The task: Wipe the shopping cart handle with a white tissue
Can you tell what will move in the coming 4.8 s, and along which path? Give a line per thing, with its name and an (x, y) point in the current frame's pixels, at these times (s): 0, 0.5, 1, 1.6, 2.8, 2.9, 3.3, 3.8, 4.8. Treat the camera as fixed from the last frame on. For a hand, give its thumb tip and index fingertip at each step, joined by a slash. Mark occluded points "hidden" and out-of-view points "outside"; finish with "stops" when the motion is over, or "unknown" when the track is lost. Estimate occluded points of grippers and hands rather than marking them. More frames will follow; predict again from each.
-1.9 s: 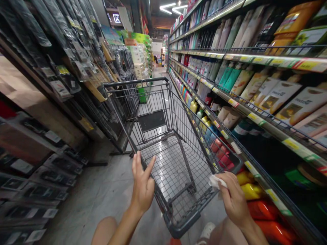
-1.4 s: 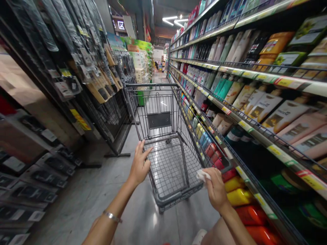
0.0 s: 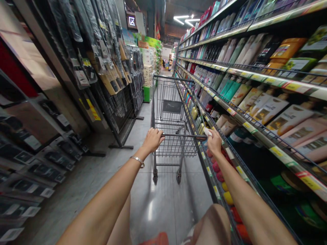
gray wire shopping cart: (171, 125) (172, 125) (172, 124) (171, 123) (172, 125) (170, 126) (164, 126) (165, 125) (168, 127)
white tissue: (207, 132) (184, 138) (200, 138) (199, 136) (201, 141) (199, 140) (189, 124) (187, 123) (189, 147)
left hand: (164, 138)/(163, 135) (154, 140)/(162, 135) (154, 140)/(162, 136) (156, 140)/(162, 134) (149, 145)/(152, 139) (144, 145)/(148, 139) (134, 142)/(136, 138) (134, 141)/(136, 136) (143, 144)/(143, 142)
right hand: (210, 135)/(205, 129) (190, 143)/(180, 137) (203, 141)/(196, 134) (203, 139)/(198, 132) (203, 143)/(200, 138) (201, 142)/(197, 138) (190, 122)/(187, 121) (190, 121)/(187, 120) (192, 151)/(187, 144)

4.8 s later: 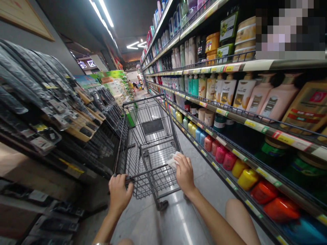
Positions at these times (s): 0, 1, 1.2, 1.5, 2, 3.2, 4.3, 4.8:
gray wire shopping cart: (151, 150) (159, 143) (159, 142) (159, 141) (160, 142) (162, 141) stops
white tissue: (174, 161) (172, 159) (163, 166) (182, 155) (180, 159) (183, 158) (195, 153) (171, 168)
left hand: (130, 181)/(129, 179) (156, 166)/(154, 164) (154, 169)/(154, 164) (152, 170)/(153, 164) (156, 168)/(157, 162) (156, 168)/(156, 163) (158, 170)/(156, 165) (161, 170)/(160, 164)
right hand: (178, 164)/(171, 159) (172, 163)/(174, 157) (166, 169)/(166, 162) (186, 156)/(187, 152) (178, 162)/(180, 156) (181, 162)/(181, 157) (196, 158)/(197, 152) (169, 172)/(172, 165)

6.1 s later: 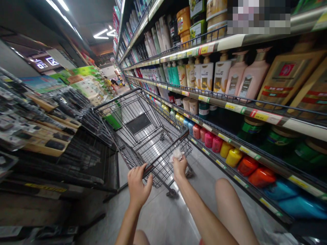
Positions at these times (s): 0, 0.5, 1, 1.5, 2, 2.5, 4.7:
white tissue: (177, 155) (174, 162) (178, 165) (171, 161) (169, 167) (175, 174) (160, 176)
right hand: (172, 156)/(174, 152) (175, 163)/(172, 160) (175, 166)/(177, 164) (167, 160)/(167, 157) (167, 170)/(168, 165) (171, 173)/(173, 171) (152, 180)/(154, 177)

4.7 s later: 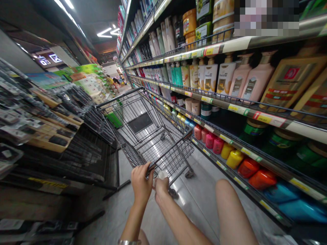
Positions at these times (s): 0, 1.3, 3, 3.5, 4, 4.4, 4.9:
white tissue: (162, 176) (173, 181) (179, 171) (180, 171) (179, 171) (176, 159) (172, 165)
left hand: (153, 170)/(151, 165) (152, 171)/(151, 166) (151, 173)/(151, 165) (152, 173)/(152, 166) (152, 173)/(152, 165) (162, 163)/(162, 152) (160, 159)/(160, 155)
right hand: (154, 180)/(156, 176) (170, 177)/(172, 179) (178, 171)/(181, 170) (175, 172)/(176, 171) (177, 170)/(179, 166) (175, 161)/(174, 157) (172, 165)/(168, 163)

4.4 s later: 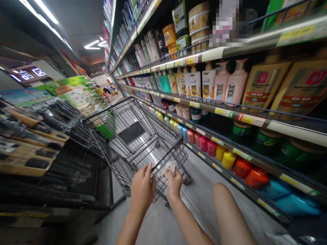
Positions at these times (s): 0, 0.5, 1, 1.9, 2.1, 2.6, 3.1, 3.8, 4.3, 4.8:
gray wire shopping cart: (139, 150) (139, 150) (134, 156) stops
white tissue: (169, 168) (165, 175) (182, 171) (166, 177) (177, 168) (174, 172) (164, 184) (173, 188) (186, 167) (178, 187)
left hand: (153, 175)/(152, 163) (151, 170)/(151, 166) (137, 188)/(138, 181) (137, 190)/(138, 184) (136, 191)/(137, 186) (137, 193)/(137, 188) (136, 193)/(136, 188) (137, 195)/(137, 190) stops
right hand: (167, 171)/(166, 166) (165, 175)/(160, 174) (183, 172)/(182, 171) (161, 179)/(163, 176) (174, 170)/(175, 168) (172, 175)/(170, 173) (161, 190)/(160, 186) (172, 194)/(171, 190) (185, 173)/(185, 172) (173, 188)/(173, 187)

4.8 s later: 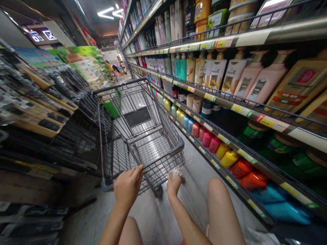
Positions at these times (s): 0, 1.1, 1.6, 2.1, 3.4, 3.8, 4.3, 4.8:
gray wire shopping cart: (142, 138) (140, 139) (137, 141) (137, 140) (128, 154) (121, 161) (117, 164) (112, 166)
white tissue: (177, 173) (185, 165) (173, 175) (158, 187) (170, 156) (157, 146) (156, 153) (149, 155)
left hand: (142, 171)/(141, 167) (146, 170)/(145, 167) (147, 171)/(146, 168) (147, 171)/(147, 169) (127, 194)/(129, 188) (104, 201)/(105, 210) (149, 184)/(155, 187) (141, 198)/(146, 207)
right hand: (172, 173)/(172, 173) (188, 163)/(187, 163) unknown

